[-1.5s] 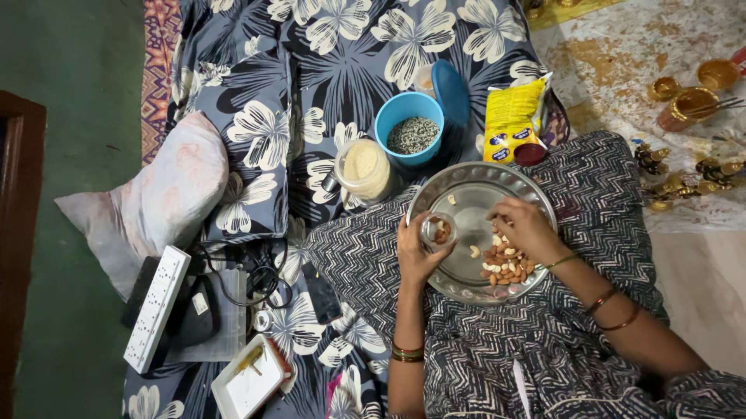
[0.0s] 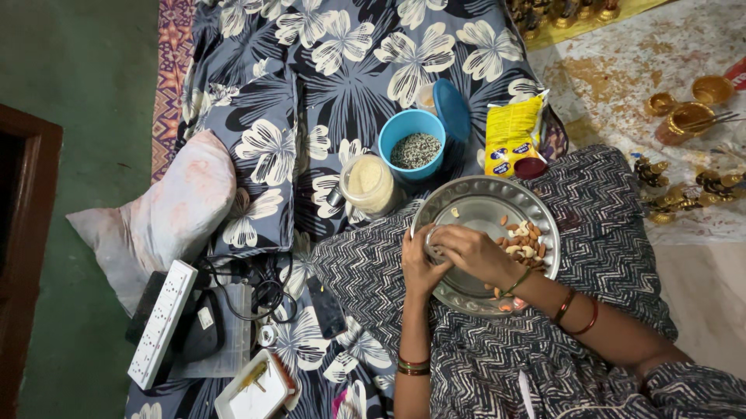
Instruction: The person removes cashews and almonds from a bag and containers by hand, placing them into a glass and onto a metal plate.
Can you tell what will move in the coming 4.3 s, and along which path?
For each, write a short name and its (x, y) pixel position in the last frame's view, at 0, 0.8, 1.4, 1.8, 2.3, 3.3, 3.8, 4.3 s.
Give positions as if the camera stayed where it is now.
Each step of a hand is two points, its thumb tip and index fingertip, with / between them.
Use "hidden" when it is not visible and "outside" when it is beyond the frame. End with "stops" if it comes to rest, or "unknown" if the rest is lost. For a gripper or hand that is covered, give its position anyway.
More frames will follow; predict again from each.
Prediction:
right hand: (444, 252)/(435, 241) (498, 241)/(497, 217) (494, 229)/(491, 222) (442, 251)/(434, 244) (474, 232)/(475, 215) (502, 234)/(498, 225) (454, 253)/(439, 238) (454, 254)/(437, 242)

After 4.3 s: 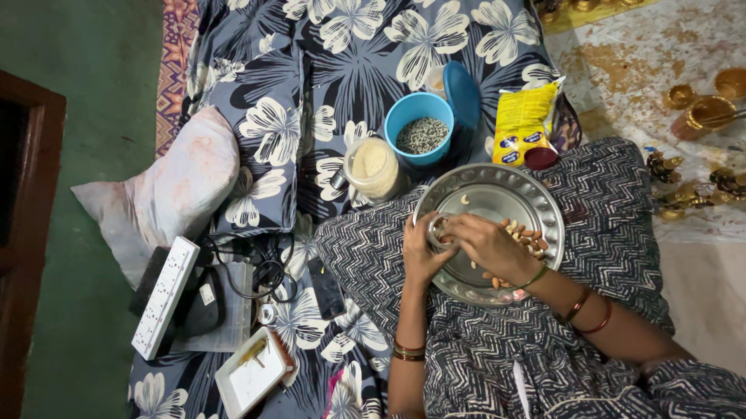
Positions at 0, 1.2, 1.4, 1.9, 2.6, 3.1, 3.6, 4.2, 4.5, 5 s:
right hand: (462, 243)/(445, 230) (483, 273)/(468, 248) (485, 260)/(480, 238) (491, 241)/(482, 230) (470, 240)/(464, 230) (460, 243)/(444, 232) (459, 238)/(454, 226) (454, 247)/(446, 231) (456, 247)/(446, 230) (467, 246)/(445, 233)

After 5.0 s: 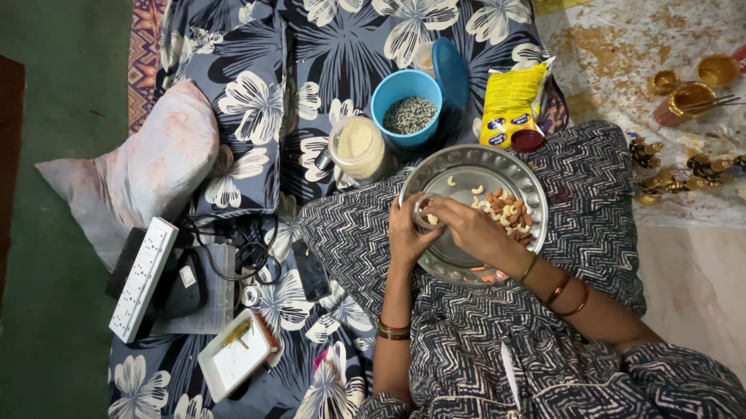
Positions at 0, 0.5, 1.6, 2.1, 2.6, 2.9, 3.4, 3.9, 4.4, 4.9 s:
right hand: (451, 222)/(430, 209) (479, 207)/(459, 193) (511, 227)/(505, 217) (507, 216)/(509, 212) (493, 208)/(493, 195) (447, 219)/(443, 206) (441, 221)/(427, 207) (449, 216)/(431, 204) (441, 206)/(431, 197) (480, 188)/(481, 168)

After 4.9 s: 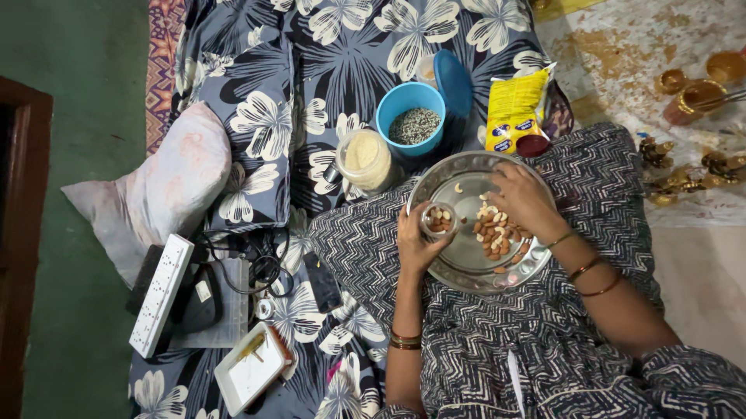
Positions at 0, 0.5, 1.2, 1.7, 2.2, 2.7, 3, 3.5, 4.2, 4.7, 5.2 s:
right hand: (488, 198)/(489, 179) (496, 207)/(494, 198) (449, 214)/(446, 206) (435, 233)/(429, 227) (448, 224)/(440, 218) (447, 223)/(444, 216) (446, 227)/(442, 219) (496, 220)/(497, 193) (500, 210)/(497, 204) (453, 231)/(448, 222) (450, 234)/(441, 223)

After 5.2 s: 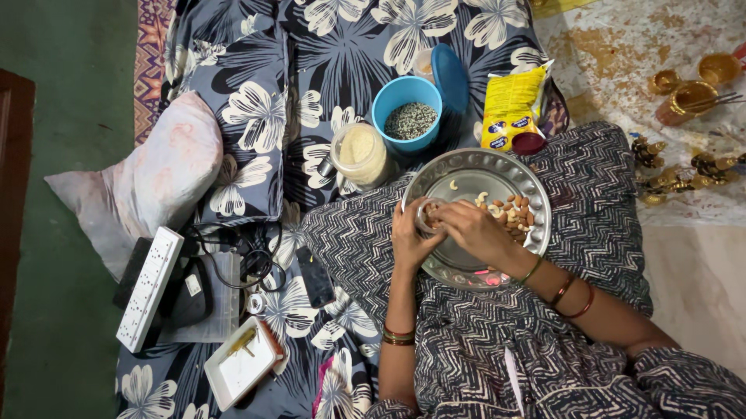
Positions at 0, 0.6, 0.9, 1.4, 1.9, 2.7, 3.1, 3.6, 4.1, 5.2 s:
right hand: (445, 227)/(436, 216) (447, 225)/(435, 215) (448, 227)/(433, 216) (482, 198)/(482, 181) (498, 246)/(495, 211) (499, 217)/(498, 210) (458, 218)/(453, 208) (439, 229)/(428, 218) (440, 227)/(436, 214) (434, 232)/(432, 219)

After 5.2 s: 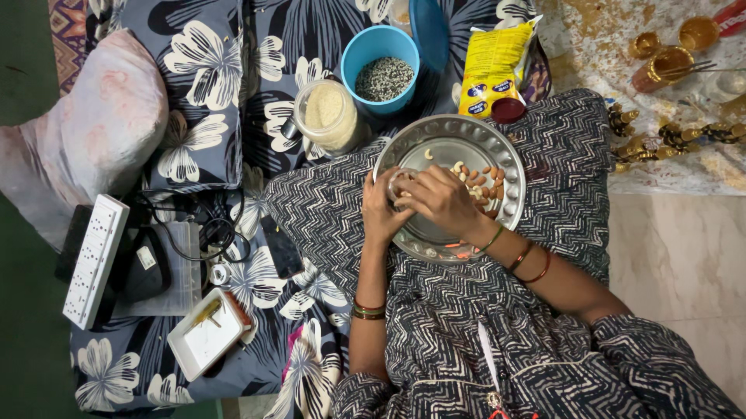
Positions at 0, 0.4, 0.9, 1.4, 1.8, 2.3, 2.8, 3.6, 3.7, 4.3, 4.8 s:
right hand: (403, 201)/(400, 187) (444, 172)/(449, 149) (454, 188)/(454, 163) (468, 191)/(465, 182) (471, 178)/(468, 172) (418, 203)/(413, 192) (440, 189)/(431, 176) (433, 170)/(431, 154) (435, 173)/(431, 154) (432, 187)/(424, 163) (434, 205)/(429, 183)

